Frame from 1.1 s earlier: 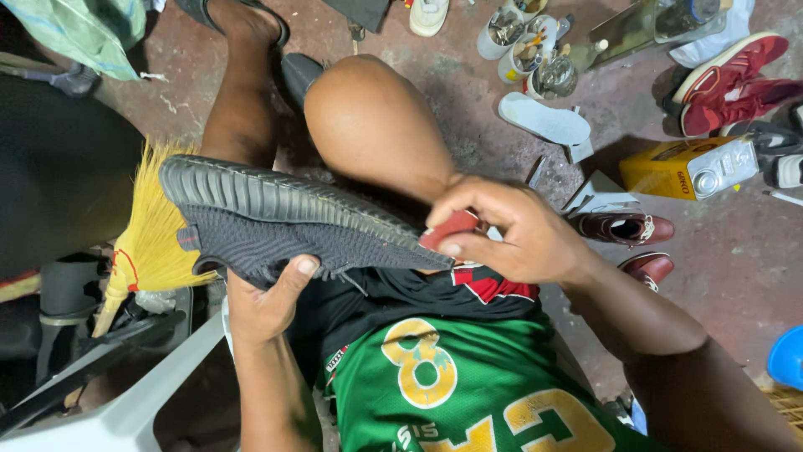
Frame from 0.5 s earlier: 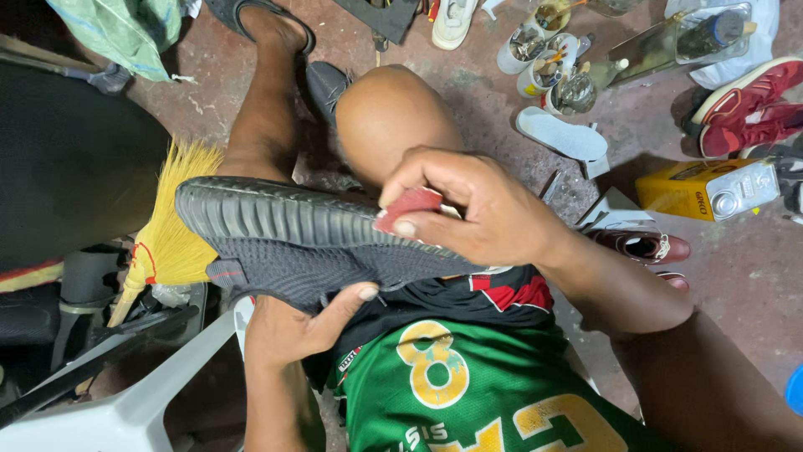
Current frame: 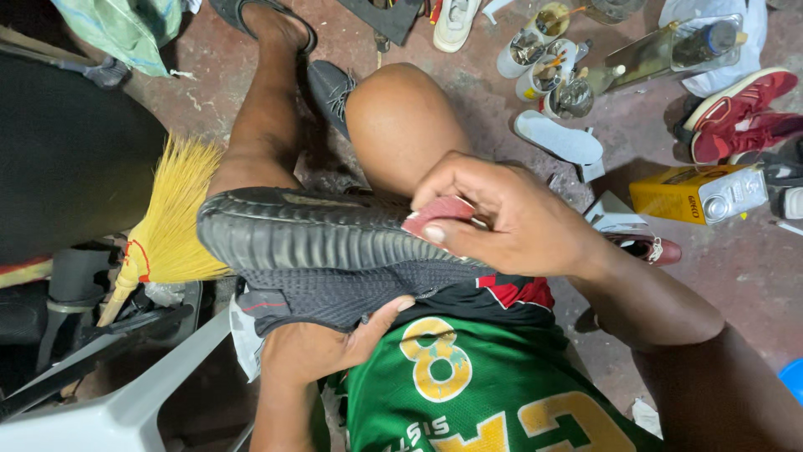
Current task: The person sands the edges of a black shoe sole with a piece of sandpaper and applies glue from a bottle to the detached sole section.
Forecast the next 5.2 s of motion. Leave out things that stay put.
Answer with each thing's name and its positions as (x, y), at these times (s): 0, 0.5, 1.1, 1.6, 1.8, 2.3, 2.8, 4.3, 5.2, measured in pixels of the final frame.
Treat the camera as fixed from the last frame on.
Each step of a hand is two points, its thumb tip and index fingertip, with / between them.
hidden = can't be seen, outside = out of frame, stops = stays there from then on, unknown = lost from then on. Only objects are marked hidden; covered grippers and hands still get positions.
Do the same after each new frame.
black knit sneaker with ribbed sole: (336, 255) (340, 258) (359, 257) (370, 252) (371, 254) (359, 264) (353, 269) (351, 258) (367, 259)
folded red sandpaper: (439, 215) (444, 204) (472, 216) (488, 258) (464, 253) (461, 263) (461, 263) hidden hidden
left hand: (405, 310)/(393, 287) (402, 312)/(417, 291) (399, 325)/(373, 297) (406, 330)/(358, 329) (405, 331)/(355, 333) (399, 334)/(382, 298) (397, 337)/(381, 301) (389, 321)/(379, 288) (401, 349)/(406, 331)
right hand: (439, 236)/(431, 217) (431, 221)/(432, 202) (453, 212)/(447, 201) (465, 265)/(467, 257) (452, 265)/(453, 255) (444, 275)/(448, 265) (439, 275)/(446, 267) (414, 243)/(425, 224) (457, 273)/(470, 260)

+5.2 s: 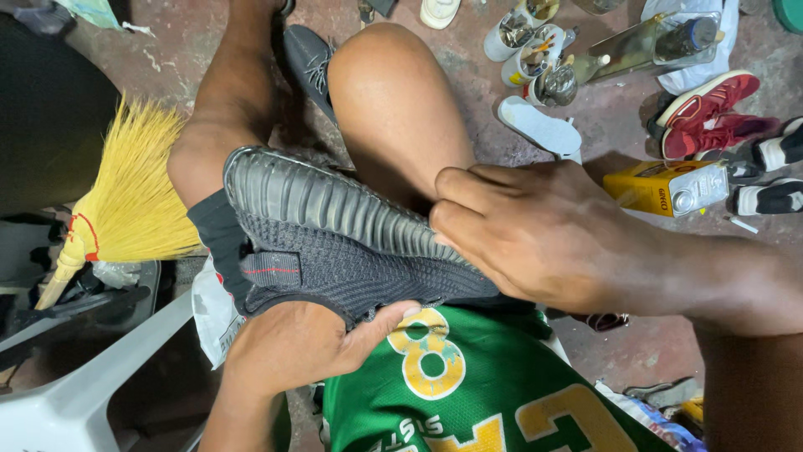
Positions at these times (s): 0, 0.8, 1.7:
folded red sandpaper: hidden (470, 177) (460, 223)
left hand: (382, 329)/(388, 311) (378, 316)/(353, 299) (377, 316)/(352, 313)
right hand: (448, 248)/(462, 234) (450, 202)/(444, 190) (432, 241)/(439, 228)

